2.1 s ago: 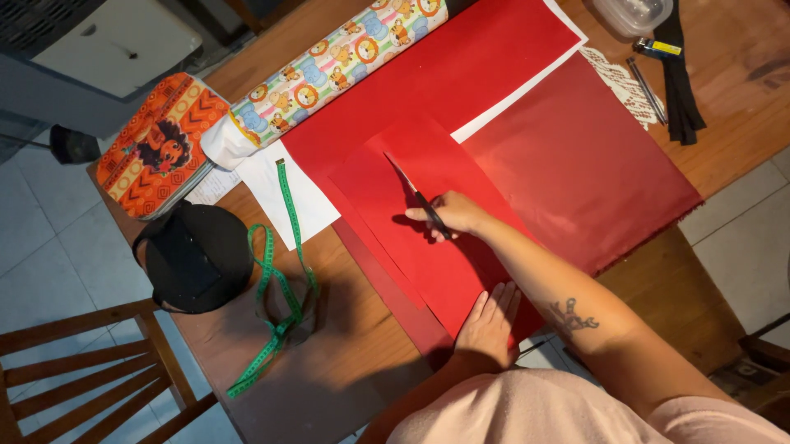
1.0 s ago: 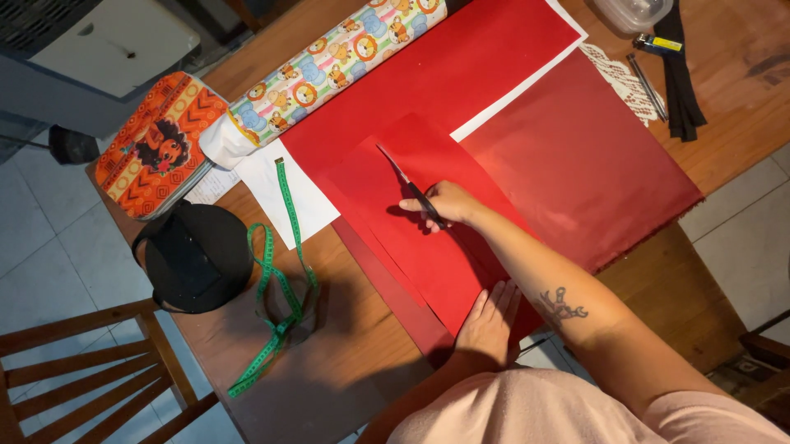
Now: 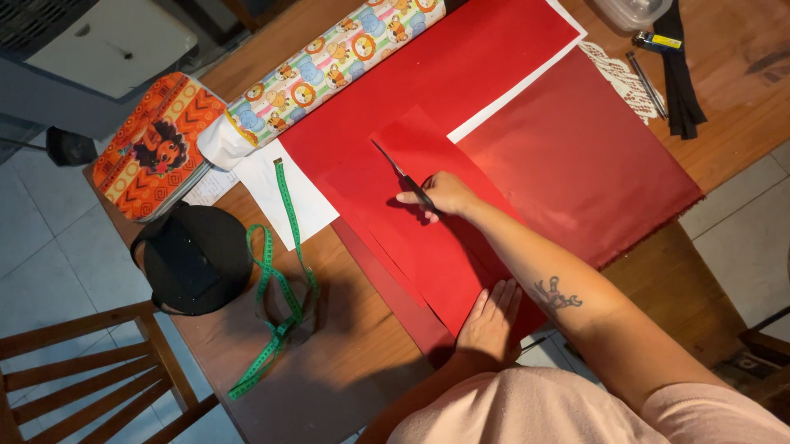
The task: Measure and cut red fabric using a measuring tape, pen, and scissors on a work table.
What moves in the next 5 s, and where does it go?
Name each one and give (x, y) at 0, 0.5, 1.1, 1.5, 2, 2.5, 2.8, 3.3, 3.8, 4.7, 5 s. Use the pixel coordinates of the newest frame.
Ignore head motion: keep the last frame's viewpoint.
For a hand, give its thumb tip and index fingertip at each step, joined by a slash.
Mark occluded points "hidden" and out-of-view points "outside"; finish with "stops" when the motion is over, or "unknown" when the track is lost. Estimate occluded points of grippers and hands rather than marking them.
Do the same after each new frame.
scissors with black and red handles: (406, 180) (401, 175) (525, 143) (578, 211) (570, 192) (547, 196) (496, 220) (485, 212) (586, 117) outside (714, 124)
cut red fabric strips: (430, 234) (430, 234) (430, 234) (430, 234) (430, 234) (446, 226) (447, 224) (462, 228) (554, 135) (781, 29) (781, 29)
roll of layered fabrics: (336, 65) (336, 65) (336, 65) (336, 65) (336, 65) (336, 65) (336, 65) (336, 65) (336, 65) (378, 28) (383, 22)
left hand: (511, 330)/(516, 288) (518, 343)/(518, 290) (524, 345)/(518, 291) (539, 331)/(535, 301) unknown
right hand: (393, 198)/(422, 214) (387, 190)/(414, 203) (491, 165)/(507, 164) (583, 243)/(598, 229) (590, 214)/(601, 200) (553, 229)/(561, 219) (511, 244)/(519, 227) (499, 236)/(502, 226) (618, 136)/(615, 119) outside (750, 136)/(760, 107)

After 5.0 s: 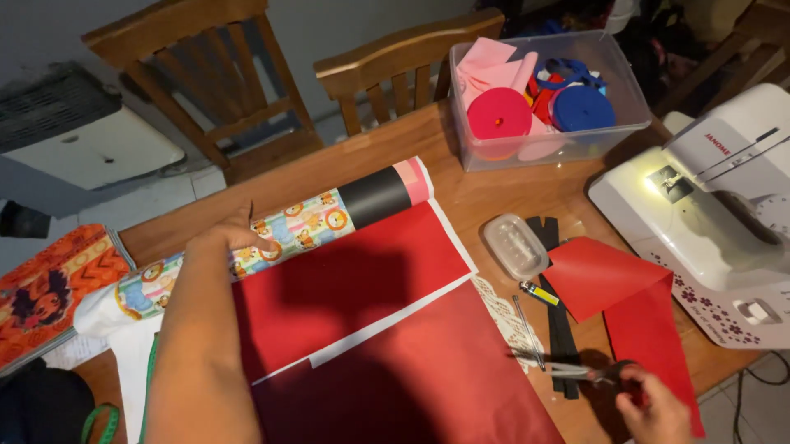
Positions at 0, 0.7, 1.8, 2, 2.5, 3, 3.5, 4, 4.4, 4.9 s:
scissors with black and red handles: (590, 374) (515, 375) (418, 400) (395, 360) (415, 369) (417, 367) (398, 327) (394, 292) (403, 292) (403, 292)
cut red fabric strips: (636, 302) (636, 302) (636, 302) (636, 302) (636, 302) (636, 302) (636, 302) (636, 302) (630, 309) (655, 323)
roll of layered fabrics: (265, 243) (298, 344) (323, 430) (303, 385) (294, 282) (286, 223) (278, 216) (277, 212) (294, 203) (280, 209)
left hand: (274, 251)/(246, 201) (299, 344)/(261, 303) outside/(306, 398) (296, 412)/(280, 361) (266, 303)/(269, 261) (278, 244)/(268, 207) (281, 244)/(265, 190) (289, 234)/(259, 194) (292, 230)/(261, 195) (297, 228)/(263, 196)
right hand: (621, 398)/(627, 371) (498, 386)/(514, 371) (407, 429)/(429, 400) (384, 386)/(403, 354) (406, 383)/(422, 341) (413, 384)/(419, 346) (410, 332)/(406, 320) (424, 296)/(414, 285) (642, 284)/(651, 258) (702, 303)/(681, 280)

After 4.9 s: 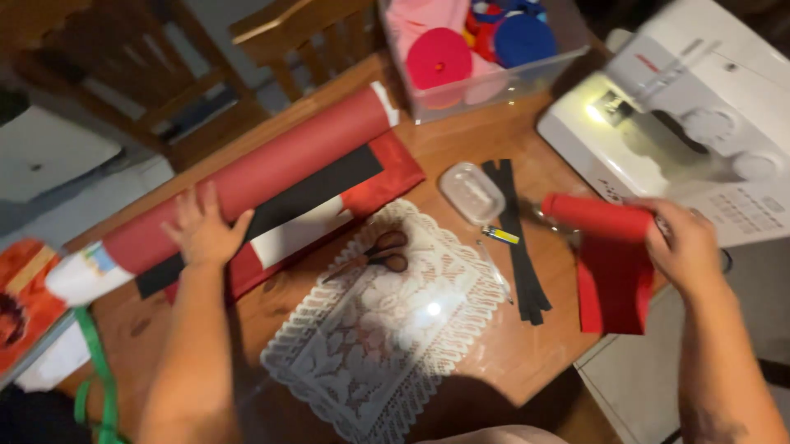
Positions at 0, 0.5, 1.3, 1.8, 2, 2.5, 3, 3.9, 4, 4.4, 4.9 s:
cut red fabric strips: (611, 247) (409, 356) (381, 358) (366, 365) stops
bunch of black zippers: (515, 243) (515, 243) (515, 243) (511, 235) (516, 243) (400, 230) (353, 237) stops
yellow lighter: (501, 236) (501, 236) (510, 238) (508, 214) (505, 219) hidden hidden (338, 269) stops
orange printed fabric panel: (22, 302) (22, 302) (22, 302) (22, 302) (22, 302) (22, 302) (22, 302) (27, 295) (21, 291) outside (236, 413)
left hand: (250, 211)/(207, 183) (359, 374)/(352, 360) (292, 391)/(285, 375) (314, 336)/(299, 319) (362, 283)/(357, 265) (312, 303)/(301, 291) (115, 438)/(123, 429) (4, 359)/(18, 333) outside outside outside
right hand: (650, 223)/(631, 204) (364, 319)/(368, 321) (449, 243)/(474, 239) (489, 235)/(524, 209) (501, 237)/(524, 223) (398, 242)/(399, 217) (341, 262)/(328, 232) (339, 401)/(334, 384) (338, 402)/(334, 385) (225, 440)/(229, 419) outside

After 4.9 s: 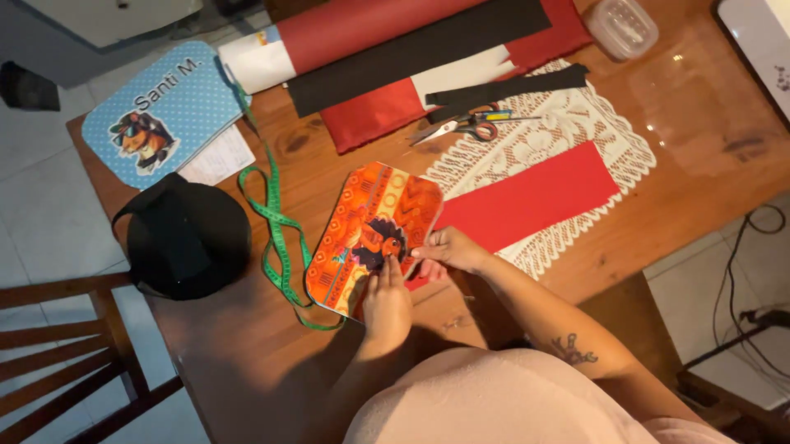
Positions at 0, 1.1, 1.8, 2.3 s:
left hand: (397, 284)/(391, 258) (501, 265)/(494, 227) (483, 249)/(479, 226) (472, 253)/(473, 235)
right hand: (412, 254)/(418, 263) (559, 255)/(559, 249) (631, 181)/(619, 157) (593, 184)/(590, 146)

